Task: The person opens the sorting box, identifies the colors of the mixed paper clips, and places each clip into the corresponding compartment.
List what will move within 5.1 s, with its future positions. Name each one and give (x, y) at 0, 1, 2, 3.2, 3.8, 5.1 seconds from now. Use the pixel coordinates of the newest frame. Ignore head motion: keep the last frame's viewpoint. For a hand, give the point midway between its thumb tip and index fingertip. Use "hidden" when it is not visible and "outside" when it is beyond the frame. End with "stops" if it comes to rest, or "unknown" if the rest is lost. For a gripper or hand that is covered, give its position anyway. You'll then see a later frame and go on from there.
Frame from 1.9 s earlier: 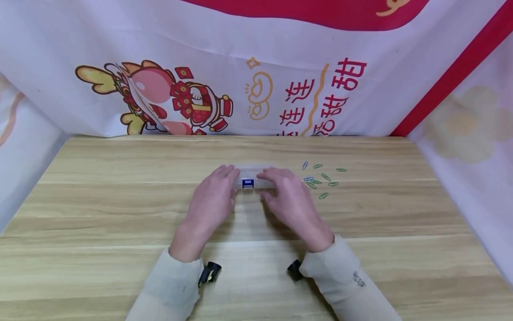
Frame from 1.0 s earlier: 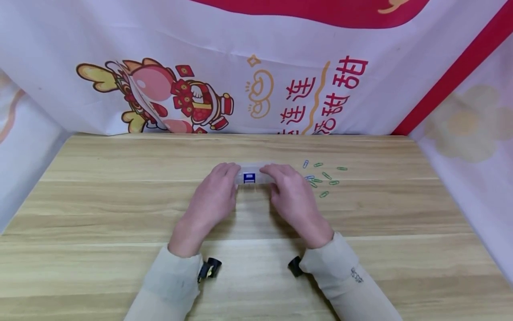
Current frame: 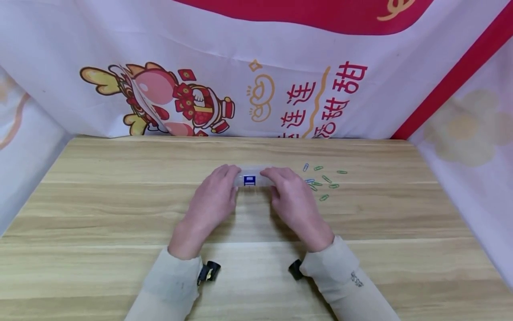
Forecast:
right hand: (263, 180) (263, 180) (255, 182) (260, 193) (260, 183) (265, 183)

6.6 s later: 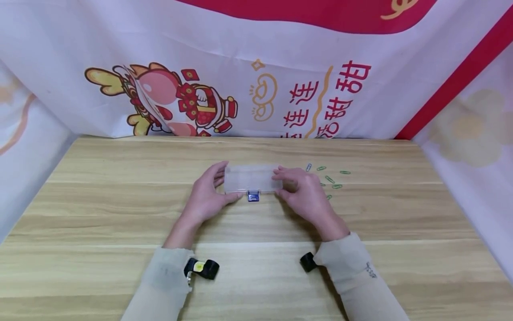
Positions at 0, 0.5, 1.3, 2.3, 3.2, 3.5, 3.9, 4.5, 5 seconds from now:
right hand: (270, 185) (271, 186) (277, 160) (278, 159) (322, 181) (319, 185) stops

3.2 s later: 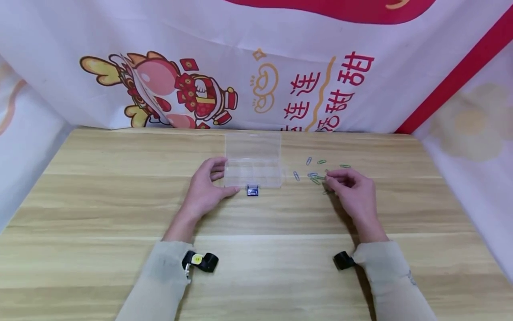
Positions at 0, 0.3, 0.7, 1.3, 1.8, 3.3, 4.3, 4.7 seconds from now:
green paper clip: (315, 181) (315, 181) (314, 180) (315, 180) (315, 180) (280, 174) (275, 176) (275, 176)
right hand: (322, 175) (319, 179) (317, 181) (316, 181) (317, 182) (282, 174) (277, 177) (277, 177)

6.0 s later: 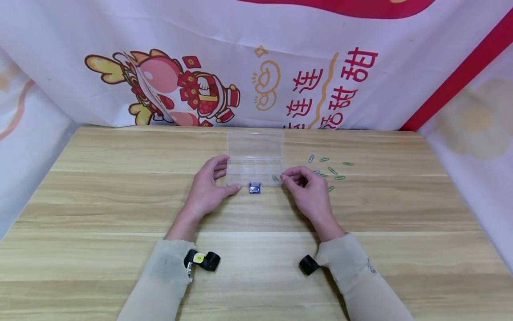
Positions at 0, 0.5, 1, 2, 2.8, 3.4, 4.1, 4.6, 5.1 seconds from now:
right hand: (279, 175) (279, 176) (279, 175) (283, 175) (339, 178) (330, 185) (330, 186) (330, 187) (334, 180)

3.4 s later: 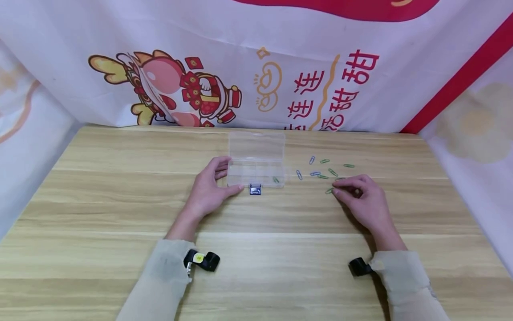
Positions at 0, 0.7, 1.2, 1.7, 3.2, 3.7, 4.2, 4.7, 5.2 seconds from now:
green paper clip: (329, 191) (329, 190) (329, 189) (336, 185) (279, 174) (279, 175) (276, 179) stops
right hand: (331, 186) (330, 187) (331, 188) (335, 181) (281, 175) stops

